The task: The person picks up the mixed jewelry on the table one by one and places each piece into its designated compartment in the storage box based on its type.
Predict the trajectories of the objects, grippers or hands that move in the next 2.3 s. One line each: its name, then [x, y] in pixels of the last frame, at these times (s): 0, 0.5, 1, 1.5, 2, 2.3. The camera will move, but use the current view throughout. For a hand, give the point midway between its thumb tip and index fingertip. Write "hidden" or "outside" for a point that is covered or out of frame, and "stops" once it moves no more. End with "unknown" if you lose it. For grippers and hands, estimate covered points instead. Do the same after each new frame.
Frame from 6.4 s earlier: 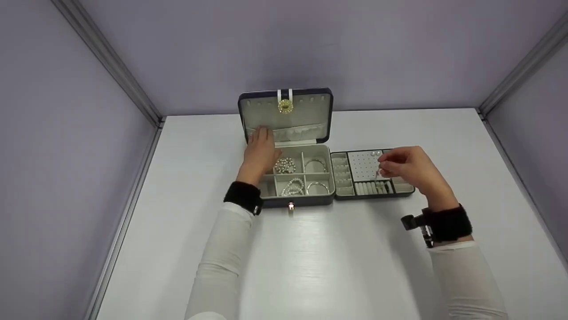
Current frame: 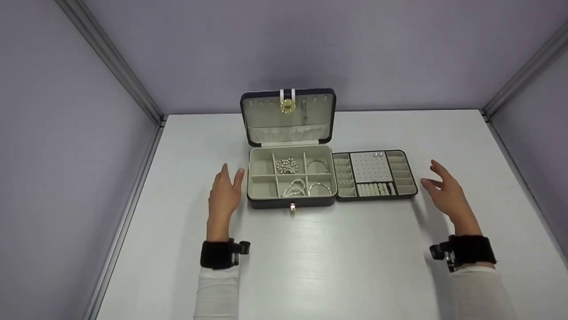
gray compartmented jewelry tray: [374, 174] [374, 174] [374, 175] [373, 175] [382, 179] [391, 172]

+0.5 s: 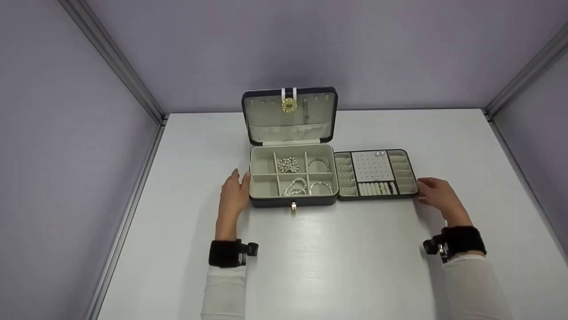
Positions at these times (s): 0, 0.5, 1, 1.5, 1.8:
gray compartmented jewelry tray: [375, 174] [375, 174] [375, 174] [383, 178] [393, 171]
right hand: [417, 178] [413, 184] [414, 184] [424, 190] [432, 190]

